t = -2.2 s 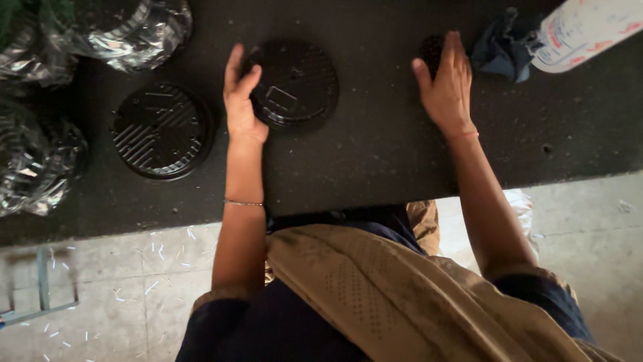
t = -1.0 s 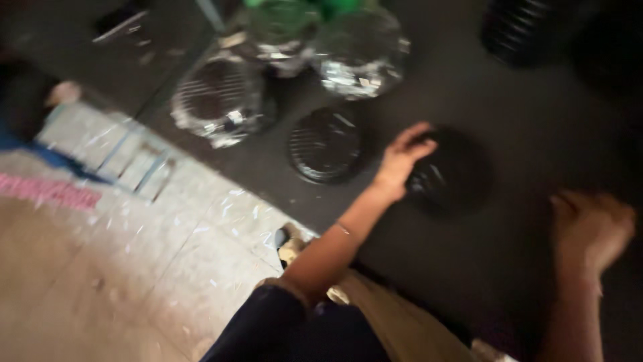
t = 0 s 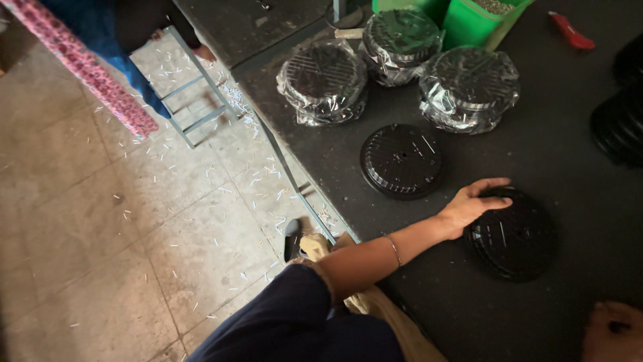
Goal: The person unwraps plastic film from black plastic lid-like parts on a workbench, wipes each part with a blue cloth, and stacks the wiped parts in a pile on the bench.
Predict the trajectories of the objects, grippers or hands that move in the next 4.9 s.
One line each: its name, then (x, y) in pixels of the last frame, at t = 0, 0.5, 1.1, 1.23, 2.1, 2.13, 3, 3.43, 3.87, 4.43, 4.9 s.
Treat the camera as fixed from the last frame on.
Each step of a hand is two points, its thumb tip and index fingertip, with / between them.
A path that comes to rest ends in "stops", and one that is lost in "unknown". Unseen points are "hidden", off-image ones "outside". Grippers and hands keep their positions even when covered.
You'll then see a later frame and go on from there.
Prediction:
black ribbed plastic lid: (512, 234) (513, 234) (513, 235) (514, 235) (496, 233) (500, 235) (505, 237) (504, 238) (503, 239) (504, 245) (503, 239)
left hand: (507, 203)/(508, 183) (506, 205)/(509, 184) (507, 206)/(509, 186) (508, 206)/(510, 186) (491, 210)/(495, 187) (493, 209)/(496, 186) (497, 195)/(502, 186) (499, 198)/(506, 189) (500, 198)/(506, 188) (492, 197)/(499, 193) (498, 199)/(504, 186)
right hand: (606, 310)/(610, 313) (441, 287)/(445, 271) (527, 289)/(508, 303) (526, 288)/(508, 303) (561, 332)/(563, 324) (593, 341)/(598, 333) (596, 307)/(610, 307) (520, 245)/(527, 237) (519, 246)/(524, 237) (537, 247)/(562, 250) (506, 246)/(549, 203)

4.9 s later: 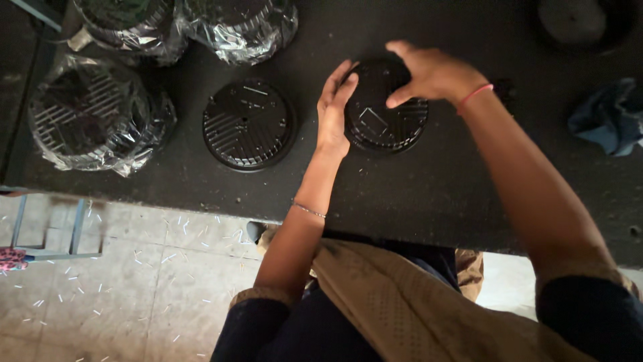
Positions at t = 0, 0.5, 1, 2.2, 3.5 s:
black ribbed plastic lid: (386, 106) (380, 106) (469, 87) hidden hidden
left hand: (353, 78)/(351, 62) (364, 86)/(346, 59) (381, 105)/(357, 48) (398, 84)/(387, 54) (312, 93)/(321, 71)
right hand: (392, 109)/(393, 45) (387, 111)/(391, 45) (503, 98)/(506, 77) unknown

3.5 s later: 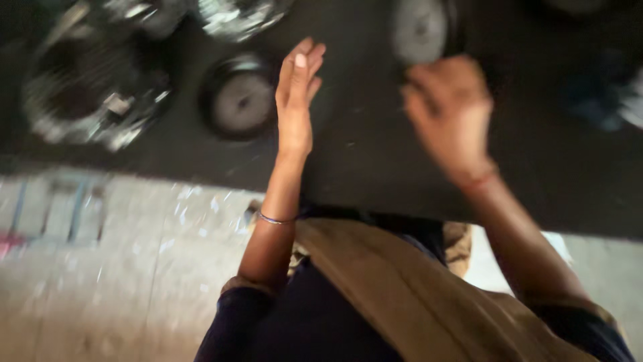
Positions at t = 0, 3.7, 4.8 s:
black ribbed plastic lid: (426, 30) (396, 83) (383, 87)
left hand: (298, 63)/(308, 43) (383, 67)/(373, 46) (367, 79)/(384, 46)
right hand: (413, 92)/(416, 78) (613, 109)/(624, 95) (416, 73)/(424, 46)

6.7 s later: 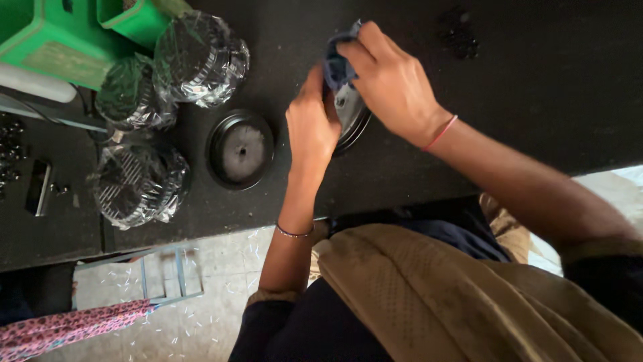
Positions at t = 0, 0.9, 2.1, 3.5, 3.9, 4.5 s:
black ribbed plastic lid: (348, 109) (332, 95) (342, 73) (333, 82) (325, 73) (337, 82)
blue cloth: (341, 60) (363, 55) (346, 130) hidden (603, 12) (603, 12)
left hand: (328, 93)/(325, 63) (318, 85)/(307, 78) (324, 90)/(315, 71) (269, 98)/(296, 78) (261, 87)/(276, 70) (297, 76)/(321, 63)
right hand: (367, 74)/(361, 52) (367, 61)/(372, 36) (342, 128)/(333, 129) unknown

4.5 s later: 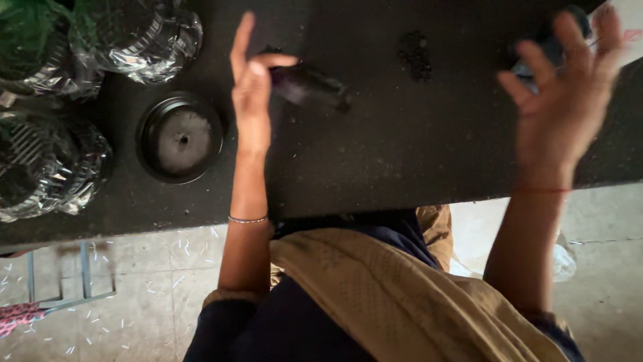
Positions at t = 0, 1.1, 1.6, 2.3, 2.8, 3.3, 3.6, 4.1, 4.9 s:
left hand: (263, 69)/(289, 59) (269, 70)/(268, 56) (274, 74)/(264, 57) (274, 75)/(264, 58) (271, 76)/(263, 58) (270, 76)/(262, 58) (271, 77)/(261, 59) (276, 78)/(268, 61) (277, 88)/(240, 40)
right hand: (574, 69)/(592, 35) (438, 29)/(428, 27) (309, 84)/(300, 77) (308, 87)/(301, 81) (307, 90)/(299, 81) (306, 93)/(296, 81) (314, 70)/(305, 45) (312, 91)/(297, 32) (324, 60)/(322, 43)

